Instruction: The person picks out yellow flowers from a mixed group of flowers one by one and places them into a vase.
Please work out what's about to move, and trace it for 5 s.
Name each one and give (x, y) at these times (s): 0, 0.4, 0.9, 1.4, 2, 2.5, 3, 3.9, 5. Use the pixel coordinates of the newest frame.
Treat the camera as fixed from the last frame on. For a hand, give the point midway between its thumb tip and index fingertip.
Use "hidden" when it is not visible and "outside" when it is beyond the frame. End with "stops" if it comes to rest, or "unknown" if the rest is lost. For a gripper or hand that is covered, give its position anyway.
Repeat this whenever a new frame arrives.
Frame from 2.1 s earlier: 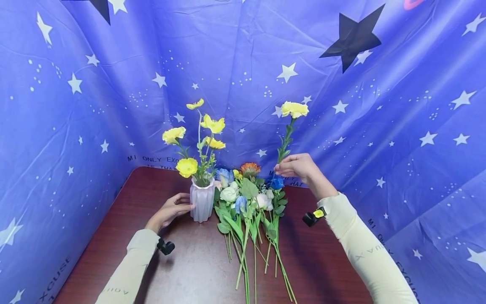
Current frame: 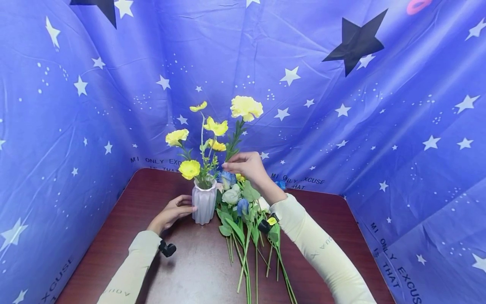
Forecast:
yellow carnation: (243, 117) (237, 122) (229, 127) (230, 133) (232, 134) (226, 138) (226, 141) (223, 145) (217, 150)
right hand: (230, 164) (225, 167) (222, 173) (221, 177) (218, 178) (215, 180) (216, 183) (221, 185) (209, 179)

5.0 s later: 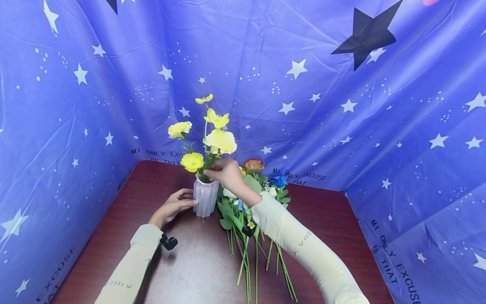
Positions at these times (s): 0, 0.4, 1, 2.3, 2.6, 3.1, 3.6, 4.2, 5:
yellow carnation: (220, 144) (212, 148) (212, 155) (208, 157) (210, 158) (213, 162) stops
right hand: (212, 173) (216, 178) (215, 182) (212, 178) (216, 178) (232, 174) (247, 171) (261, 180) (262, 204)

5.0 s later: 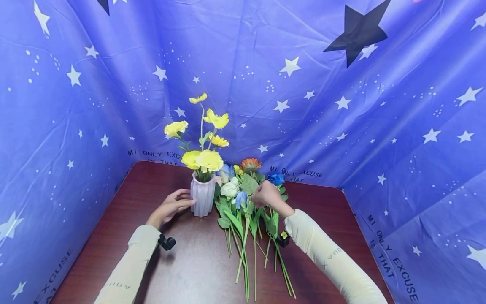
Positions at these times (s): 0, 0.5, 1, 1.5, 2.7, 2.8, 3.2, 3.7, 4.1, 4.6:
yellow poppy spray: (238, 171) (238, 171) (238, 171) (239, 172) (243, 183) (243, 183) (244, 189) (245, 193) (244, 196) (244, 197)
right hand: (259, 202) (257, 214) (254, 219) (253, 221) (252, 222) (253, 222) (253, 216) (251, 215) (250, 214) (253, 211)

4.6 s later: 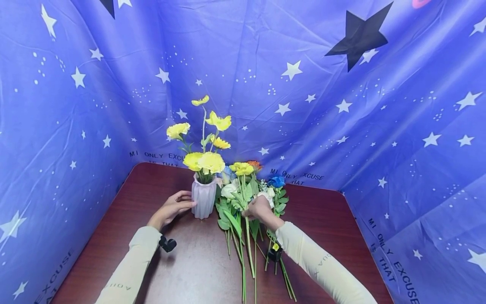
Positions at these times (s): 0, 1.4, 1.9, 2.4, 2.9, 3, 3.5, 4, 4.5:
yellow poppy spray: (245, 198) (255, 172) (259, 152) (276, 130) (285, 120) (284, 119) (277, 122) (270, 126) (264, 131)
right hand: (254, 213) (257, 188) (258, 170) (265, 153) (271, 142) (269, 141) (261, 143) (254, 150) (248, 157)

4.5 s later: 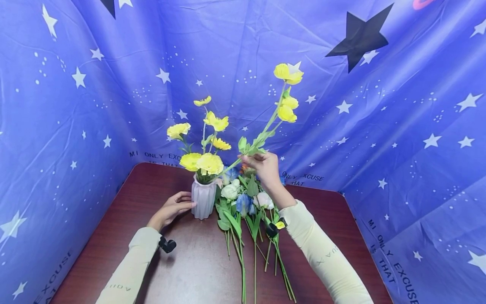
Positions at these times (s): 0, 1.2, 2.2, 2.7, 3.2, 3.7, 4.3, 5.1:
yellow poppy spray: (264, 132) (248, 128) (233, 136) (229, 142) (227, 143) (226, 141) (221, 144) (220, 146)
right hand: (248, 157) (238, 154) (228, 164) (225, 172) (222, 170) (225, 172) (223, 179) (221, 181)

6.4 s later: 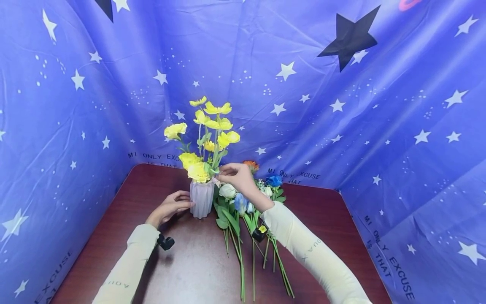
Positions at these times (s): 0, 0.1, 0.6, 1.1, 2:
left hand: (198, 200) (198, 200) (198, 199) (198, 199) (177, 166)
right hand: (223, 174) (224, 174) (234, 175) (249, 174) (287, 166)

